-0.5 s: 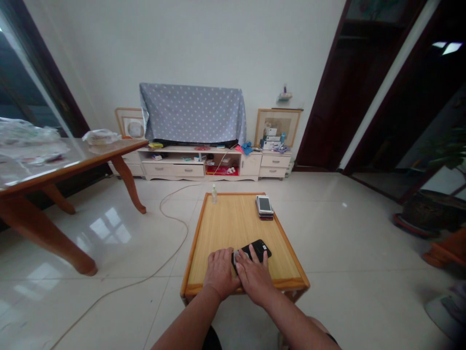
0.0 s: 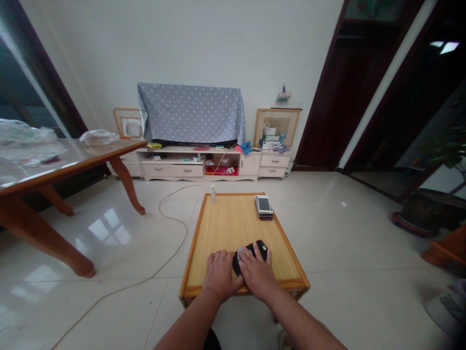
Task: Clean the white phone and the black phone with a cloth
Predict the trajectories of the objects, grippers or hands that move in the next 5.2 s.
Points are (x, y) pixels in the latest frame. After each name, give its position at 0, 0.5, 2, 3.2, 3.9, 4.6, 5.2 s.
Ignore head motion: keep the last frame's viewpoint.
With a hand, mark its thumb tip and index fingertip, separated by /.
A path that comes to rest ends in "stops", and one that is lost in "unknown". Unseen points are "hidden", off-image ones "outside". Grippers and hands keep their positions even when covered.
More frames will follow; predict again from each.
small white cloth: (242, 254) (256, 244) (259, 249) (244, 255) (255, 243) (239, 247) (262, 241)
left hand: (242, 273)/(237, 259) (242, 276)/(238, 258) (239, 277)/(235, 259) (239, 270)/(237, 256) (239, 269)/(237, 255) (235, 268)/(234, 249) (239, 270)/(235, 249)
right hand: (244, 260)/(241, 250) (252, 252)/(251, 245) (253, 264)/(253, 251) (249, 261)/(243, 255) (251, 250)/(248, 245) (242, 256)/(236, 246) (259, 247)/(258, 239)

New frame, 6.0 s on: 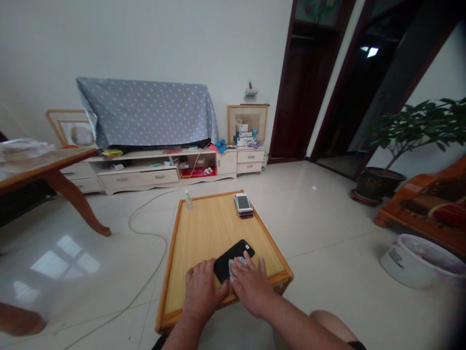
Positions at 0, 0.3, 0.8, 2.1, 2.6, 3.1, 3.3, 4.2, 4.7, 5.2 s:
small white cloth: (235, 263) (247, 258) (251, 258) (240, 255) (241, 251) (242, 249) (228, 262) (224, 257) (223, 253) (224, 251)
left hand: (223, 281)/(217, 263) (223, 281)/(217, 263) (224, 282)/(219, 264) (229, 281)/(219, 265) (225, 280)/(218, 265) (223, 282)/(217, 265) (220, 282)/(217, 265) (219, 281)/(217, 266) (217, 281)/(210, 255) (218, 281)/(208, 254)
right hand: (236, 274)/(231, 263) (246, 269)/(243, 257) (252, 272)/(249, 256) (245, 258)/(242, 259) (240, 258)/(238, 258) (232, 261)/(233, 255) (223, 278)/(220, 267) (220, 272)/(216, 263) (219, 266)/(214, 256) (223, 263)/(218, 249)

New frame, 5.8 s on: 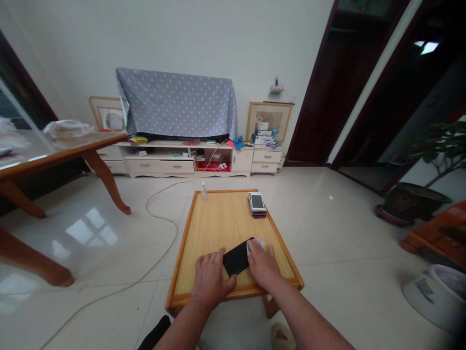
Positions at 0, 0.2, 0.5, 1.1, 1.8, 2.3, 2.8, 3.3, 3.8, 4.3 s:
black phone: (239, 257) (243, 255) (242, 256) (242, 257) (242, 255) (241, 257) (240, 259) (244, 263) (256, 263) (255, 265)
small white cloth: (255, 243) (246, 255) (258, 249) (259, 252) (249, 254) (254, 252) (255, 250) (260, 250) (274, 245) (267, 248)
left hand: (232, 276)/(226, 251) (233, 276)/(227, 255) (233, 276)/(228, 256) (233, 276)/(229, 256) (232, 276)/(229, 256) (233, 274)/(226, 252) (231, 280)/(225, 261) (232, 288)/(225, 266) (237, 277)/(240, 270) (240, 274)/(240, 267)
right hand: (248, 256)/(246, 244) (242, 269)/(237, 254) (252, 261)/(250, 249) (251, 266)/(250, 253) (244, 266)/(242, 255) (253, 257)/(251, 253) (257, 255)/(253, 254) (263, 250)/(258, 248) (275, 237)/(269, 237) (269, 241)/(266, 243)

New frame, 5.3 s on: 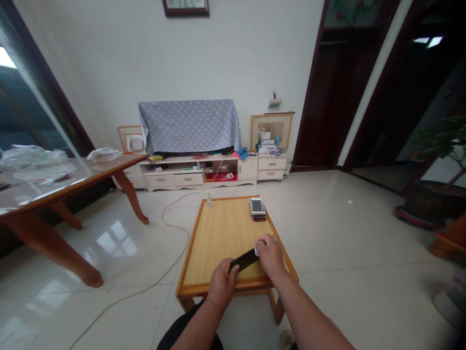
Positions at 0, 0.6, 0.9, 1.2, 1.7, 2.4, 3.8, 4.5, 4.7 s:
black phone: (246, 260) (243, 262) (242, 261) (245, 261) (243, 261) (255, 255) (250, 257) (251, 245) (246, 248)
small white cloth: (258, 249) (247, 255) (244, 257) (254, 252) (245, 257) (237, 266) (264, 245) (266, 228) (257, 230)
left hand: (237, 266)/(237, 266) (236, 267)/(237, 267) (237, 267)/(239, 268) (238, 267)/(239, 268) (238, 268)/(240, 268) (239, 267)/(240, 270) (241, 264)/(242, 265) (247, 256)/(246, 259) (249, 250)/(247, 246)
right hand: (259, 242)/(259, 243) (247, 250)/(247, 253) (247, 251)/(247, 254) (256, 246)/(255, 250) (248, 251)/(248, 255) (241, 256)/(242, 260) (263, 235)/(263, 241) (270, 223)/(263, 229) (261, 224)/(255, 232)

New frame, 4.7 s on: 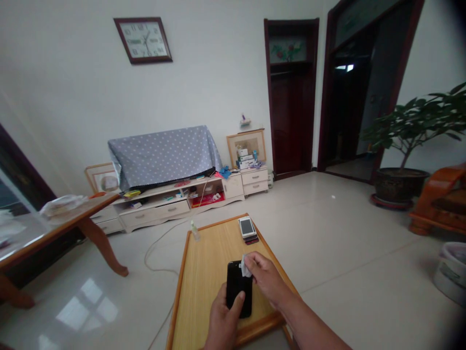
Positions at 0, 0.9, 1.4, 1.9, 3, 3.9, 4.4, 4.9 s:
black phone: (240, 289) (218, 258) (214, 265) (214, 267) (218, 267) (221, 265) (220, 266) (222, 275)
small white cloth: (246, 265) (225, 239) (219, 251) (219, 249) (223, 250) (226, 247) (226, 247) (227, 251)
left hand: (242, 293)/(241, 285) (221, 262)/(222, 259) (217, 268)/(219, 263) (217, 271)/(219, 264) (220, 273)/(222, 266) (220, 274)/(222, 268) (221, 273)/(223, 269) (219, 265)/(223, 256)
right hand: (249, 258)/(246, 267) (220, 239)/(220, 233) (214, 249)/(218, 237) (215, 248)/(217, 240) (220, 250)/(220, 239) (221, 249)/(221, 239) (221, 249)/(222, 239) (229, 240)/(223, 240)

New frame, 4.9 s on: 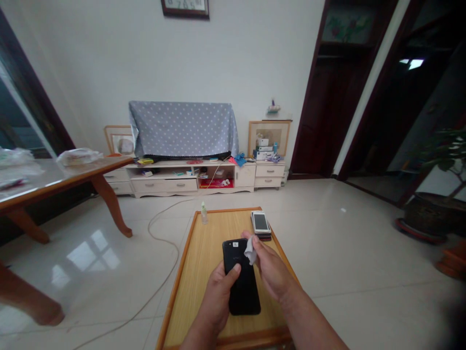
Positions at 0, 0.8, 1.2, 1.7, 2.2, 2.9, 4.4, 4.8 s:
black phone: (241, 277) (232, 276) (237, 279) (243, 286) (247, 272) (249, 280) (243, 286) (245, 285)
small white cloth: (250, 250) (237, 270) (244, 262) (259, 258) (269, 264) (271, 266) (248, 280) (239, 288)
left hand: (241, 265)/(242, 253) (229, 261)/(234, 258) (235, 264)/(238, 259) (246, 272)/(248, 268) (250, 297)/(232, 265) (245, 303)/(236, 280) (237, 311)/(229, 290) (235, 314)/(229, 296)
right hand: (257, 238)/(246, 234) (239, 260)/(228, 266) (247, 252)/(237, 258) (251, 253)/(251, 261) (263, 255)/(264, 260) (264, 266)/(265, 270) (253, 287)/(247, 286) (242, 310)/(232, 296)

